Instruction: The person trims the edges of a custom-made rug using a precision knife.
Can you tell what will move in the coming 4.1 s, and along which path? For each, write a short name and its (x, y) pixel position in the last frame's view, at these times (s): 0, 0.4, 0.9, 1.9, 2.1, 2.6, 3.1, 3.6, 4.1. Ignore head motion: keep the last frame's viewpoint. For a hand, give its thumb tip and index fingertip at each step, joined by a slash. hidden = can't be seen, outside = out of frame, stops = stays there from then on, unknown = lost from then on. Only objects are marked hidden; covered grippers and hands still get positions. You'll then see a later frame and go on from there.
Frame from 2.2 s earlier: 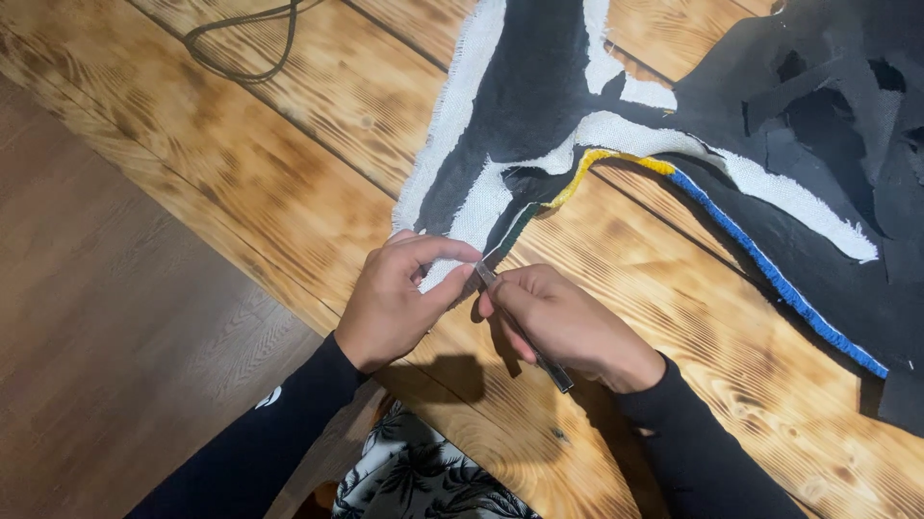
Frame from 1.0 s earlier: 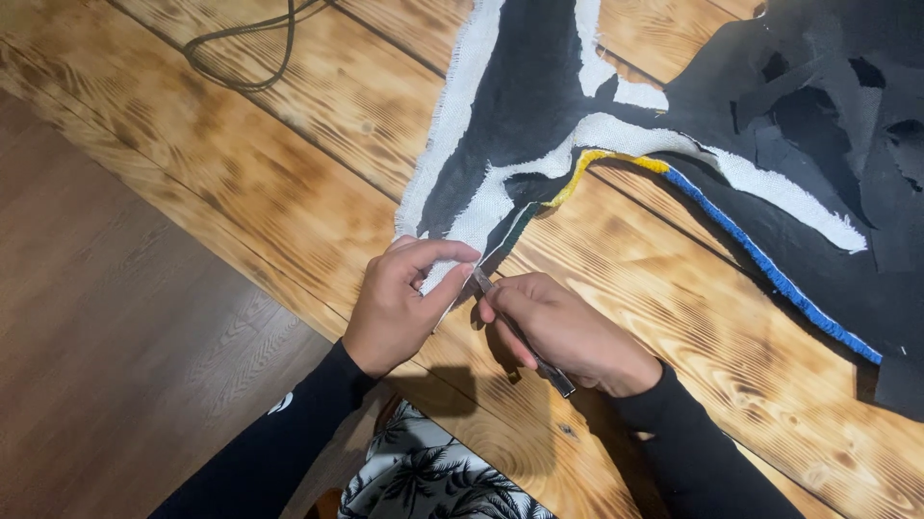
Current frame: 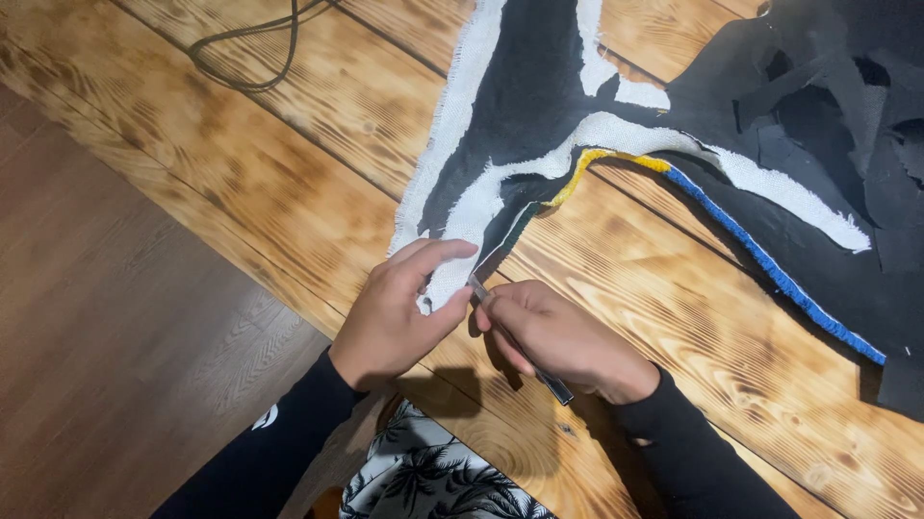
silver precision knife: (520, 340) (520, 341) (515, 344) (514, 342) (511, 347) (504, 355) (497, 360) (494, 367) (503, 365)
left hand: (469, 290)/(472, 248) (459, 287)/(466, 248) (460, 284)/(470, 248) (457, 291)/(463, 234) (455, 289)/(466, 237) (454, 285)/(466, 237) (450, 281)/(462, 233) (451, 283)/(462, 233) (455, 299)/(471, 227)
right hand: (490, 302)/(484, 337) (489, 303)/(483, 337) (485, 304)/(479, 338) (486, 312)/(482, 346) (484, 316)/(479, 349) (475, 320)/(479, 359) (469, 326)/(474, 364) (472, 337)/(465, 364) (480, 328)/(473, 358)

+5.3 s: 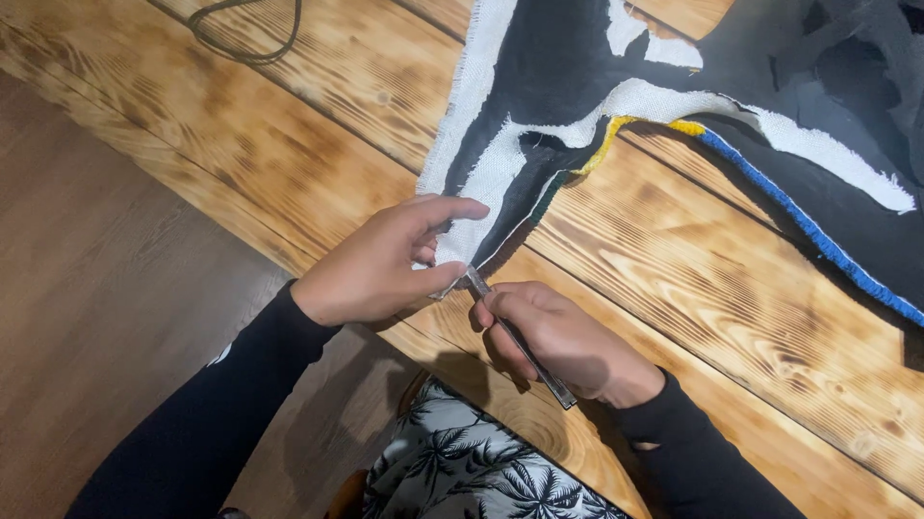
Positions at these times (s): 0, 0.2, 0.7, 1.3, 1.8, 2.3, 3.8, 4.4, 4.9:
silver precision knife: (520, 337) (521, 337) (520, 332) (505, 335) (503, 341) (490, 341) (501, 377) (535, 369) (671, 269)
black-backed rug with white fabric edges: (718, 89) (717, 89) (722, 85) (725, 82) (725, 82) (729, 77) (751, 108) (753, 117) (806, 111)
left hand: (461, 270)/(483, 212) (457, 268)/(475, 209) (454, 271)/(465, 211) (453, 272)/(459, 211) (446, 267)/(449, 202) (440, 264)/(441, 198) (427, 284)/(451, 209) (442, 293)/(460, 278) (496, 325)/(523, 256)
right hand: (492, 301)/(486, 330) (494, 303)/(486, 335) (488, 298)/(485, 327) (476, 295)/(474, 328) (474, 301)/(474, 336) (459, 293)/(471, 344) (497, 333)/(473, 356) (524, 325)/(501, 353) (641, 266)/(634, 288)

